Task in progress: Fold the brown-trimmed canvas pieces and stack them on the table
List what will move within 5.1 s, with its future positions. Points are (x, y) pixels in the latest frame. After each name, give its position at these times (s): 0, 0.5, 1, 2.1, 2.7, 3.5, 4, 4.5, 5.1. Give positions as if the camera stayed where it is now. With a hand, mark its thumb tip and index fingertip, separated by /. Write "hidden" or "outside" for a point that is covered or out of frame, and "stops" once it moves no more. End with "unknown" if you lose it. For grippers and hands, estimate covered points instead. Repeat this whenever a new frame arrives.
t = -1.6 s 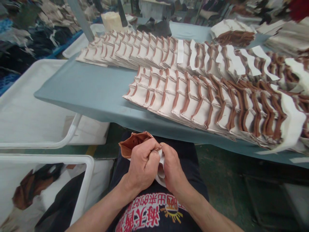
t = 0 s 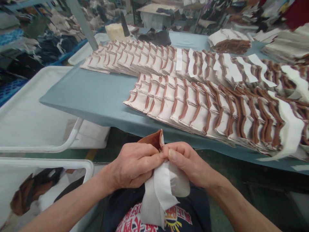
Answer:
brown-trimmed canvas piece: (159, 177) (159, 185) (157, 191) (153, 176) (191, 187) (175, 190) (171, 191) (166, 189) (166, 190)
white fabric strip: (164, 187) (174, 200) (166, 194) (148, 209) (172, 203) (154, 203) (154, 201) (152, 207) (151, 205)
left hand: (154, 165)/(166, 164) (158, 171)/(161, 169) (165, 165)/(144, 165) (151, 177)/(127, 185) (151, 143)/(143, 153) (181, 163)/(174, 163) (173, 158)/(174, 164) (165, 158)/(164, 166) (174, 162)/(163, 168)
right hand: (165, 154)/(168, 167) (168, 173)/(185, 183) (171, 165)/(180, 178) (173, 173)/(176, 168) (238, 168)/(229, 168) (181, 157)/(189, 164) (178, 157)/(185, 160) (178, 156)/(180, 162) (175, 160)/(178, 167)

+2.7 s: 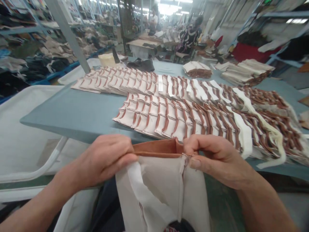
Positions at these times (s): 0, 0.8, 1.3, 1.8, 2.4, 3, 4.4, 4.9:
brown-trimmed canvas piece: (162, 184) (156, 194) (153, 197) (149, 196) (149, 197) (154, 194) (147, 197) (150, 188)
white fabric strip: (147, 198) (138, 209) (138, 208) (137, 215) (136, 212) (141, 209) (134, 211) (136, 207)
left hand: (134, 153)/(128, 163) (161, 170)/(156, 171) (155, 166)/(156, 172) (148, 167)/(148, 175) (155, 169)/(147, 177) (153, 163)/(154, 168) (158, 179)/(141, 176) (151, 168)/(138, 176)
right hand: (185, 163)/(190, 167) (160, 164)/(168, 170) (159, 165)/(165, 168) (160, 164)/(161, 170) (157, 168)/(160, 174) (160, 166)/(162, 170) (155, 175)/(157, 181) (166, 168)/(169, 171)

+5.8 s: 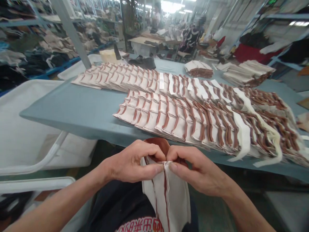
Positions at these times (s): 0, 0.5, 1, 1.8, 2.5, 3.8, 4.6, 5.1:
brown-trimmed canvas piece: (167, 188) (162, 185) (161, 178) (164, 185) (161, 182) (170, 181) (166, 175) (163, 173)
left hand: (163, 167)/(162, 170) (159, 165)/(158, 171) (165, 158)/(160, 170) (158, 158)/(154, 164) (154, 169)/(160, 166) (159, 167)/(152, 171) (160, 169)/(148, 174) (154, 154)/(153, 151)
right hand: (168, 164)/(173, 172) (160, 170)/(169, 169) (162, 162)/(171, 167) (163, 164)/(171, 168) (159, 167)/(165, 172) (173, 162)/(172, 172) (184, 151)/(180, 159) (169, 162)/(178, 165)

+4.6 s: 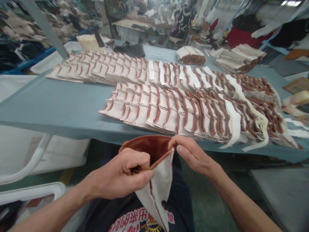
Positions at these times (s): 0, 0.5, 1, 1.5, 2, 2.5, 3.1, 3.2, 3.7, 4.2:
brown-trimmed canvas piece: (155, 175) (150, 176) (153, 187) (157, 187) (154, 187) (151, 187) (147, 191) stops
left hand: (149, 170)/(135, 177) (141, 155)/(140, 151) (155, 170)/(150, 176) (159, 163)/(156, 175) (158, 163)/(152, 175) (154, 164)/(148, 174) (153, 171)/(147, 177) (153, 171)/(148, 177) (149, 173)/(146, 178) (152, 173)/(147, 178)
right hand: (174, 147)/(171, 154) (154, 166)/(167, 165) (152, 172)/(162, 163) (153, 177)/(165, 167) (158, 168)/(165, 168) (152, 170)/(162, 170) (147, 173)/(158, 170) (148, 173)/(158, 171) (154, 168)/(159, 173) (153, 172)/(159, 173)

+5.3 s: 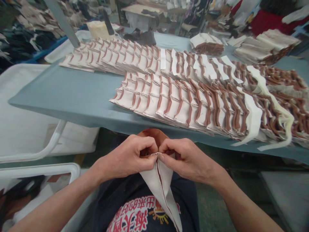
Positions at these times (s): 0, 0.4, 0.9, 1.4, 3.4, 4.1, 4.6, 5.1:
brown-trimmed canvas piece: (158, 175) (158, 177) (161, 173) (166, 174) (164, 157) (160, 169) (154, 171) (156, 167)
left hand: (151, 157)/(150, 161) (153, 157)/(152, 163) (154, 160)/(165, 157) (157, 159)/(168, 156) (170, 162)/(148, 173) (145, 150)/(132, 163) (144, 154)/(135, 163) (143, 145)/(141, 153)
right hand: (161, 156)/(163, 162) (163, 158)/(165, 162) (158, 161)/(166, 163) (166, 150)/(169, 161) (165, 155)/(169, 160) (172, 126)/(170, 145) (165, 125)/(167, 142) (160, 132)/(172, 143)

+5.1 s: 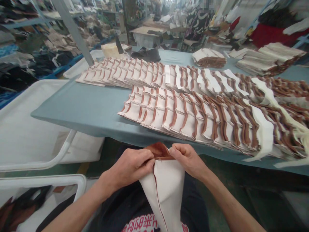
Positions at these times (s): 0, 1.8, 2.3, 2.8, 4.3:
white fabric strip: (168, 74) (168, 74) (166, 74) (162, 121) (169, 162)
right hand: (168, 148)/(179, 158) (163, 67)/(169, 70) (162, 66)/(162, 67) (157, 115)/(154, 115) (165, 159)/(164, 162)

